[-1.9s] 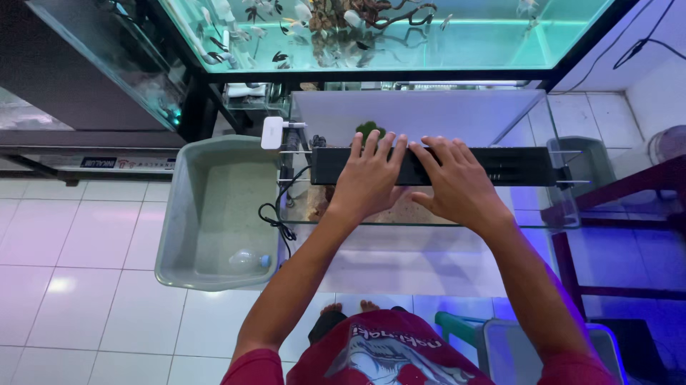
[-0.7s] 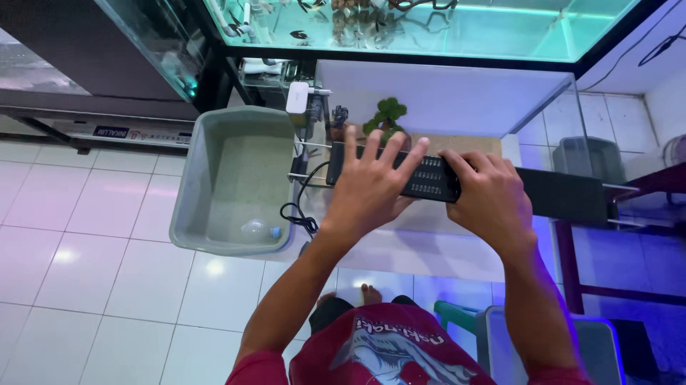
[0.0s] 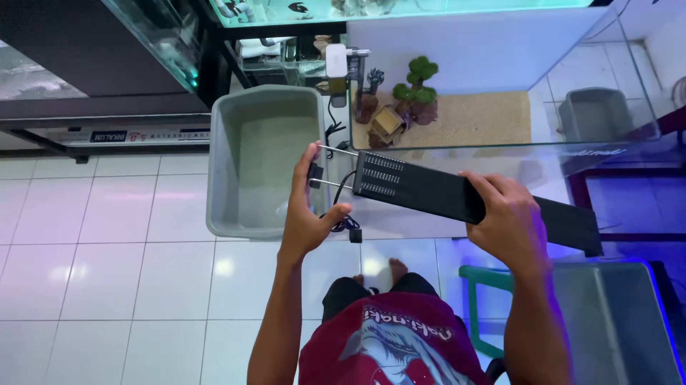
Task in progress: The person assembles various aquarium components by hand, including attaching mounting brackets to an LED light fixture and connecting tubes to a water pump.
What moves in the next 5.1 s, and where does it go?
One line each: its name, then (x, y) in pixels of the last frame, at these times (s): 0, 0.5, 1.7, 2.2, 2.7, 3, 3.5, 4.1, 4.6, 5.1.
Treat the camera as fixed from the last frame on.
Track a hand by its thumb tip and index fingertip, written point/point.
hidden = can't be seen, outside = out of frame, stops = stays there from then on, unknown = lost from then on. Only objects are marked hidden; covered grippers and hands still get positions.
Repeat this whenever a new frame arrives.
black LED light bar with cord: (475, 202) (464, 209) (464, 290) (423, 294) (421, 286) (430, 291) (428, 296) (422, 305) (424, 288) (442, 281)
wire mounting bracket with black clip: (328, 169) (330, 179) (374, 246) (348, 262) (358, 260) (374, 272) (379, 305) (373, 322) (363, 326) (350, 305)
wire mounting bracket with black clip: (608, 237) (579, 237) (521, 317) hidden hidden hidden hidden (467, 293) (470, 293) hidden
left hand: (358, 210)/(313, 146) (344, 212)/(300, 159) (413, 296)/(408, 279) (420, 319)/(402, 278) (436, 308)/(416, 266) (439, 324)/(425, 271) (408, 328)/(385, 275) (386, 313)/(389, 314) (371, 318)/(374, 318) (368, 315)/(361, 268)
right hand: (474, 215)/(464, 176) (464, 221)/(455, 187) (471, 299)/(465, 271) (426, 305)/(426, 281) (428, 295)/(424, 273) (434, 294)/(434, 272) (435, 288)/(431, 270) (435, 293)/(430, 276) (438, 294)/(432, 277) (448, 290)/(446, 273)

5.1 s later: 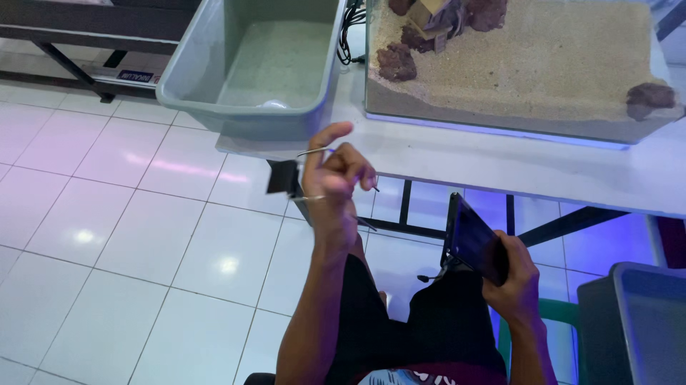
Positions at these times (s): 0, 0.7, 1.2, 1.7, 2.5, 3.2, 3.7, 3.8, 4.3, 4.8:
black LED light bar with cord: (482, 248) (484, 255) (474, 247) (447, 220) (346, 225) (294, 237) (282, 247) (278, 247) (274, 245) (319, 238)
wire mounting bracket with black clip: (311, 181) (434, 150) stops
wire mounting bracket with black clip: hidden hidden (539, 279) (526, 279) (511, 226) (454, 241) (442, 253) (444, 255) (478, 256) (514, 181)
left hand: (337, 184)/(349, 130) (463, 181)/(440, 138) (459, 187)/(442, 123) (470, 281)/(461, 228) (319, 210)/(334, 198) (251, 224)/(271, 212) (232, 230)/(254, 219) (227, 231)/(251, 219) (228, 230)/(248, 221) (278, 218)/(297, 212)
right hand: (489, 266)/(492, 234) (493, 271)/(496, 234) (485, 263)/(487, 228) (460, 247)/(468, 209) (414, 242)/(411, 216) (424, 266)/(432, 220) (414, 278)/(415, 230) (418, 281)/(417, 233) (468, 284)/(471, 222) (482, 190)/(506, 190)

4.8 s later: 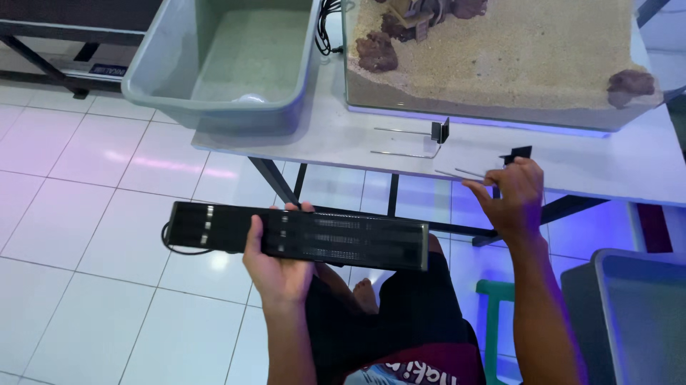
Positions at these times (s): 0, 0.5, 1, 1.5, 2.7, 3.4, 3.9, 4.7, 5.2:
black LED light bar with cord: (298, 235) (337, 224) (351, 217) (355, 221) (343, 231) (298, 237) (346, 266) (358, 279) (379, 287)
wire mounting bracket with black clip: (495, 171) (489, 149) stops
left hand: (255, 216)/(274, 208) (299, 199)/(316, 196) (317, 192)/(333, 190) (327, 190)/(348, 186) (352, 242)/(361, 176) (268, 251)/(334, 183) (354, 311)/(365, 244) (379, 287)/(389, 242) (402, 293)/(402, 258)
right hand: (465, 181)/(487, 181) (471, 166)/(474, 149) (478, 173)/(477, 164) (451, 290)/(439, 251) (409, 337)/(388, 282) (375, 274)/(375, 252) (406, 246)/(395, 248) (407, 264)/(423, 229) (413, 221)/(415, 206)

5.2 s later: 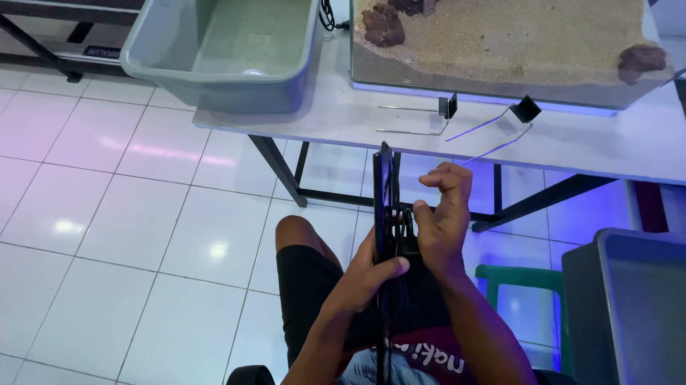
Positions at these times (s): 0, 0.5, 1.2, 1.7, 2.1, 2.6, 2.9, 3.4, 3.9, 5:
black LED light bar with cord: (386, 262) (371, 252) (365, 258) (352, 270) (365, 268) (404, 255) (417, 249) (422, 246) (417, 249) (451, 216)
left hand: (409, 267)/(409, 234) (400, 240)/(382, 211) (382, 230)/(381, 212) (333, 224)/(392, 206) (338, 197)/(396, 195) (391, 190)/(388, 179) (411, 239)/(411, 187) (419, 237)/(425, 207) (415, 223)/(418, 191) (423, 220)/(428, 177)
right hand: (421, 197)/(423, 181) (411, 265)/(391, 198) (388, 255)/(395, 210) (465, 235)/(446, 194) (432, 242)/(434, 205) (421, 263)/(428, 226) (433, 272)/(456, 236) (431, 282)/(454, 249) (428, 266)/(445, 237) (461, 224)/(479, 203)

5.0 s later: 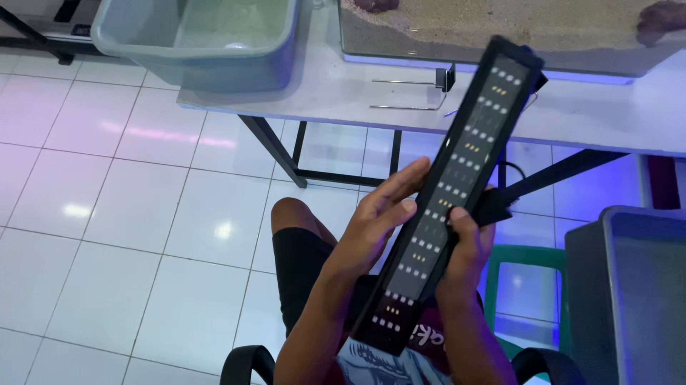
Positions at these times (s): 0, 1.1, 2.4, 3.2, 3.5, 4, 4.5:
black LED light bar with cord: (447, 199) (450, 183) (382, 207) (449, 200) (524, 228) (665, 343) outside
left hand: (415, 206)/(422, 158) (405, 222)/(415, 174) (357, 194)/(400, 164) (464, 212)/(477, 164) (569, 227)/(579, 200) outside outside
right hand: (458, 208)/(479, 184) (468, 176)/(486, 158) (381, 235)/(395, 184) (437, 237)/(465, 169) (503, 247)/(561, 184) (648, 322)/outside outside

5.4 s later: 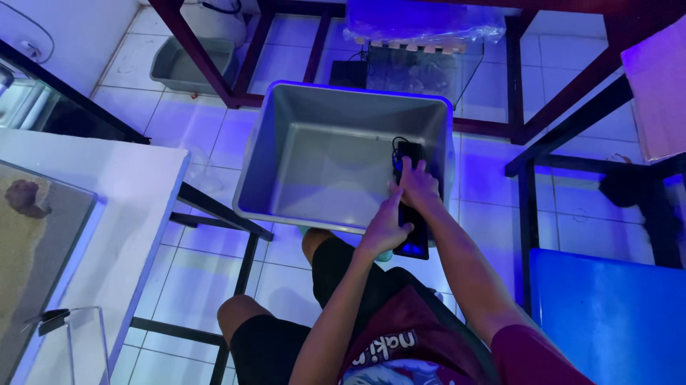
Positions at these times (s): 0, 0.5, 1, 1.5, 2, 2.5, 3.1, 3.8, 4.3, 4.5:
wire mounting bracket with black clip: (78, 342) (78, 342) (78, 342) (78, 342) (78, 342) (78, 342) (63, 339) outside outside outside
left hand: (412, 225)/(402, 189) (412, 219)/(398, 187) (376, 216)/(373, 165) (239, 253)/(223, 223) outside outside outside outside outside outside
right hand: (395, 183)/(405, 161) (389, 182)/(401, 150) (369, 189)/(362, 156) (251, 263)/(232, 232) outside/(96, 371) outside (32, 334)/(8, 319) outside outside outside

